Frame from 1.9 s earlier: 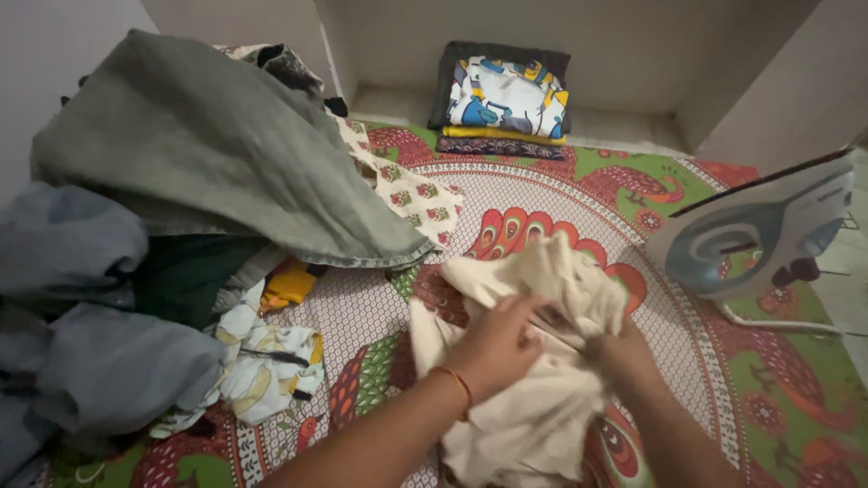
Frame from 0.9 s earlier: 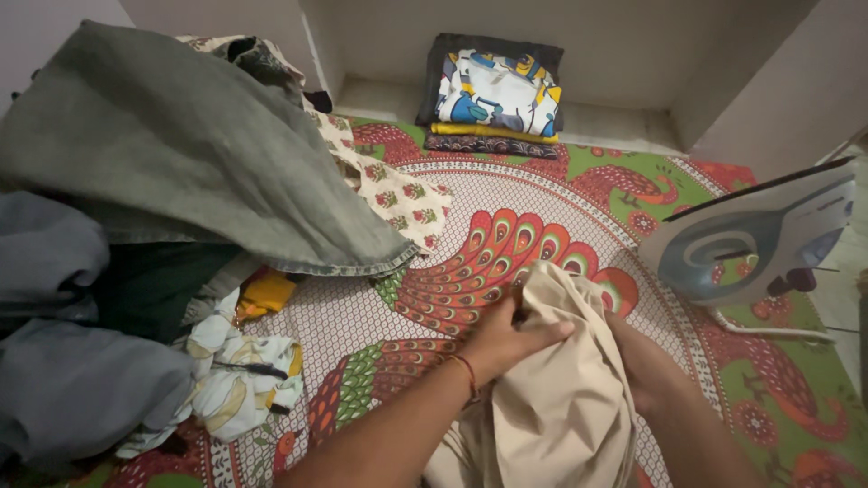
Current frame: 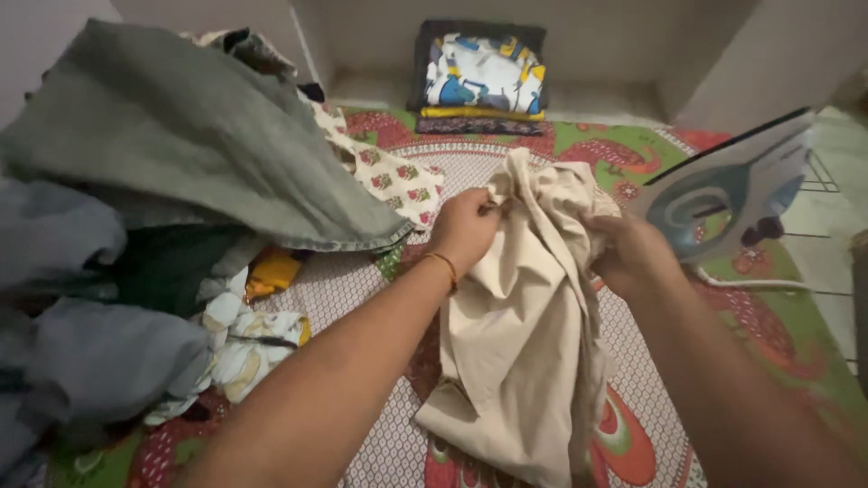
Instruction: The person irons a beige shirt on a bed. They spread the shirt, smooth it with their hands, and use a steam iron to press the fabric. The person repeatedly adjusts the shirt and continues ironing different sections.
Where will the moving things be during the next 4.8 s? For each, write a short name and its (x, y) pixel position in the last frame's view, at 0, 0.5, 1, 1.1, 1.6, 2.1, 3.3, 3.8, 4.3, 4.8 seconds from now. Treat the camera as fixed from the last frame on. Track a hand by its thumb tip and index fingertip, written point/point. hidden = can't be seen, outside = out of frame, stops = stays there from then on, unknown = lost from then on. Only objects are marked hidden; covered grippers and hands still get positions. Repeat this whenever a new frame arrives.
beige garment: (522, 312) (540, 294) (579, 304) (583, 305) (599, 295) (602, 289) (546, 306) (563, 317) (572, 297) (570, 285)
blue and white steam iron: (726, 201) (726, 201) (726, 201) (726, 201) (726, 201) (726, 201) (726, 201) (726, 201) (726, 201) (717, 173)
left hand: (498, 205)/(491, 208) (402, 178)/(404, 164) (348, 223)/(307, 201) (377, 244)/(340, 204) (438, 325)/(454, 279) (426, 323)/(440, 264) (432, 286)/(441, 267) (515, 350)/(526, 336) (490, 306)/(501, 301) (494, 302)/(500, 300)
right hand: (590, 214)/(576, 204) (731, 282)/(736, 263) (852, 316)/outside (771, 306)/(824, 294) (508, 364)/(518, 298) (529, 360)/(544, 338) (573, 267)/(565, 241) (543, 251)/(548, 232) (710, 233)/(803, 248) (700, 221)/(729, 207)

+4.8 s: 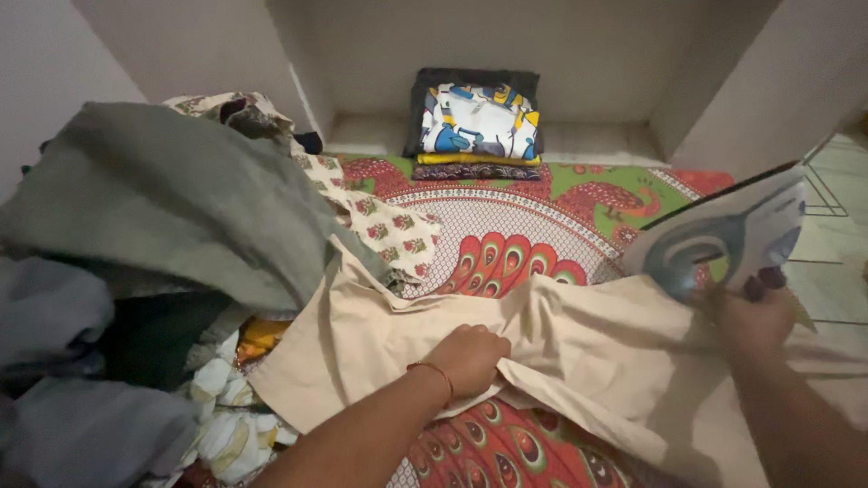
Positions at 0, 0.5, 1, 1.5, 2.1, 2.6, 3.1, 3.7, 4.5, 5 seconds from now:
beige garment: (570, 350) (563, 349) (580, 353) (552, 337) (618, 286) (579, 316) (577, 339) (569, 340) (557, 339) (522, 356)
blue and white steam iron: (722, 240) (689, 195) stops
left hand: (489, 366)/(496, 363) (489, 375)/(495, 368) (486, 302)/(493, 288) (411, 228)/(404, 226) (487, 377)/(496, 321) (384, 321)/(390, 304) (374, 346)/(368, 343) (401, 320)/(396, 310) (356, 402)/(355, 391) (374, 313)/(365, 317)
right hand: (708, 281)/(738, 267) (677, 238)/(692, 229) (534, 306)/(532, 276) (689, 342)/(693, 339) (521, 408)/(508, 329) (597, 360)/(577, 341) (626, 391)/(632, 357) (601, 429)/(577, 386) (563, 469)/(593, 462) (537, 339)/(530, 307)

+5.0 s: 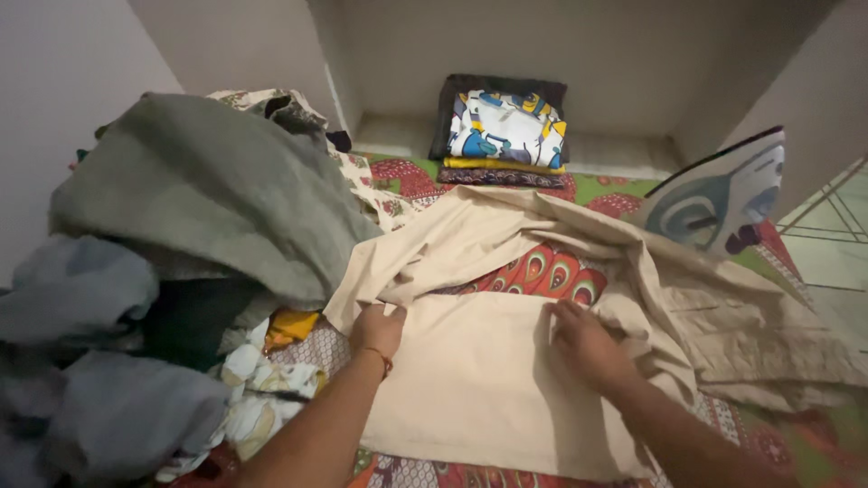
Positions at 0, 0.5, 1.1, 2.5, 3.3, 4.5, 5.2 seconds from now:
beige garment: (542, 352) (520, 341) (540, 334) (533, 320) (532, 318) (566, 346) (565, 363)
left hand: (399, 306)/(389, 310) (391, 287)/(386, 284) (396, 283)/(384, 282) (434, 321)/(427, 288) (450, 317)/(431, 285) (380, 380)/(365, 350) (305, 435)/(313, 397)
right hand: (558, 336)/(551, 305) (534, 341)/(539, 304) (551, 311)/(554, 304) (547, 335)/(565, 302) (549, 327)/(572, 297) (584, 476)/(574, 406) outside/(558, 437)

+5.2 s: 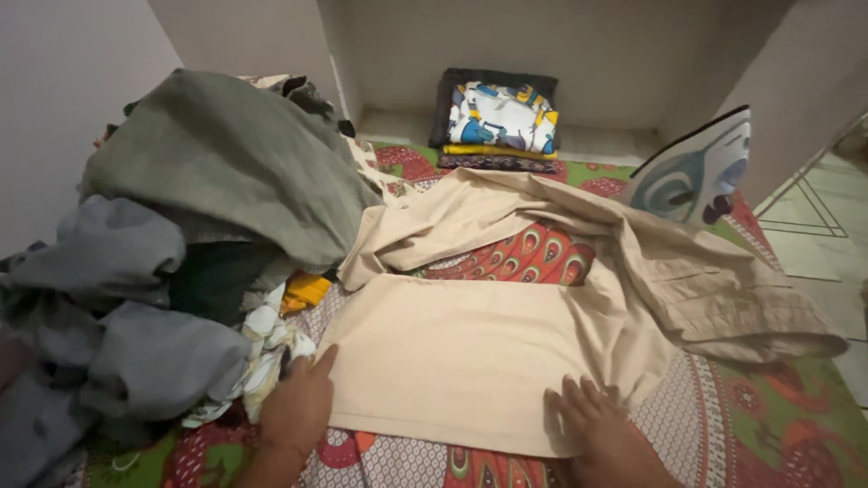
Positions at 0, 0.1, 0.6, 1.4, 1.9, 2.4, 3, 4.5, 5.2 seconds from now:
beige garment: (563, 319) (562, 316) (552, 314) (541, 313) (557, 307) (552, 309) (572, 314) (585, 314) (563, 308)
left hand: (324, 384)/(330, 353) (331, 359)/(340, 331) (379, 288)/(348, 276) (342, 283)/(337, 269) (460, 349)/(457, 310) (357, 332)/(337, 304) (375, 355)/(353, 322) (427, 333)/(417, 299) (450, 307)/(443, 276)
right hand: (577, 447)/(556, 389) (579, 421)/(560, 367) (629, 294)/(616, 265) (623, 311)/(624, 297) (480, 366)/(478, 326) (591, 336)/(609, 309) (666, 335)/(689, 344) (530, 354)/(535, 317) (698, 226)/(720, 209)

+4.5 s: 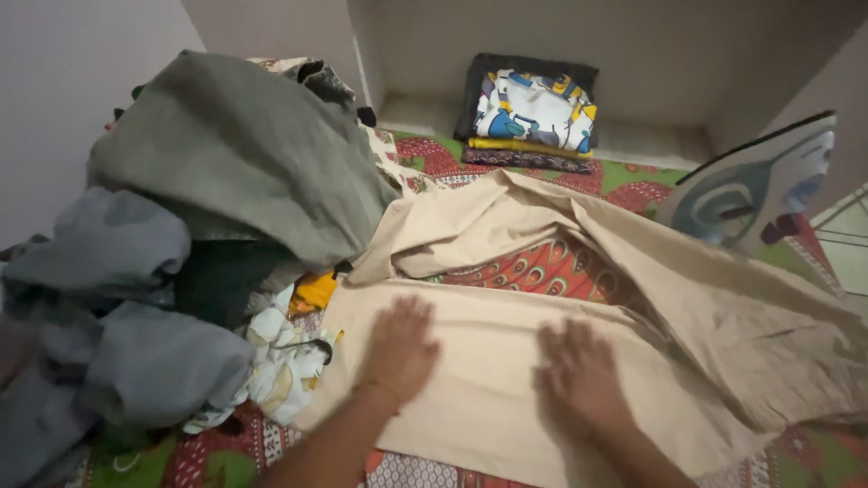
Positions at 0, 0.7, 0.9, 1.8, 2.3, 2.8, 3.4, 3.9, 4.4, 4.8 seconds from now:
beige garment: (610, 332) (586, 325) (592, 319) (589, 313) (577, 327) (575, 308) (554, 319) (565, 325) (543, 327) (543, 320)
blue and white steam iron: (753, 192) (736, 195) (736, 188) (738, 41) (562, 147) (493, 400) (475, 427) (437, 428) (402, 425) (394, 421)
left hand: (435, 343)/(425, 305) (462, 318)/(455, 282) (465, 316)/(458, 280) (469, 321)/(462, 284) (439, 341)/(433, 302) (338, 358)/(324, 326) (310, 397)/(292, 399) (302, 404)/(295, 406) (297, 412)/(289, 416) (299, 407)/(300, 408)
right hand: (546, 372)/(553, 331) (741, 237)/(768, 219) (720, 231)/(746, 209) (708, 101)/(737, 82) (584, 180)/(594, 158) (526, 392)/(524, 362) (515, 419)/(498, 378) (465, 413)/(471, 385) (430, 407)/(437, 381) (420, 405)/(429, 377)

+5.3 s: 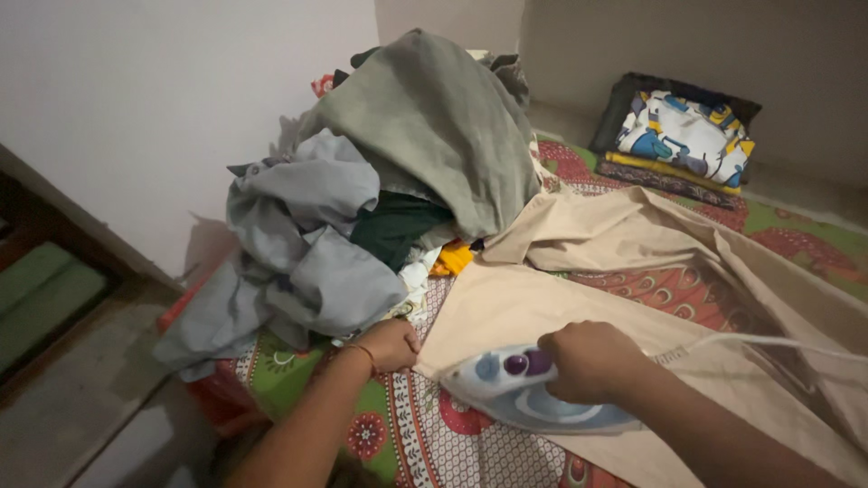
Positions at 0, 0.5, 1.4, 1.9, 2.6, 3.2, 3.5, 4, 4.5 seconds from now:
beige garment: (665, 339) (660, 335) (661, 332) (658, 328) (660, 327) (647, 339) (642, 341) (671, 325) (678, 316)
blue and white steam iron: (536, 389) (527, 385) (549, 374) (545, 373) (542, 374) (538, 308) (544, 294) (559, 357) (614, 374)
left hand: (411, 359)/(414, 357) (412, 359)/(413, 355) (412, 359)/(414, 354) (413, 359)/(413, 353) (415, 351)/(416, 354) (415, 350)/(414, 356) (415, 351)/(413, 360) (424, 337)/(417, 339) (472, 307)/(472, 277)
right hand: (556, 387)/(556, 363) (548, 382)/(552, 361) (561, 366)/(566, 344) (564, 368)/(563, 344) (565, 371)/(560, 346) (552, 299)/(556, 280) (553, 280)/(553, 261) (578, 352)/(578, 331) (630, 373)/(631, 353)

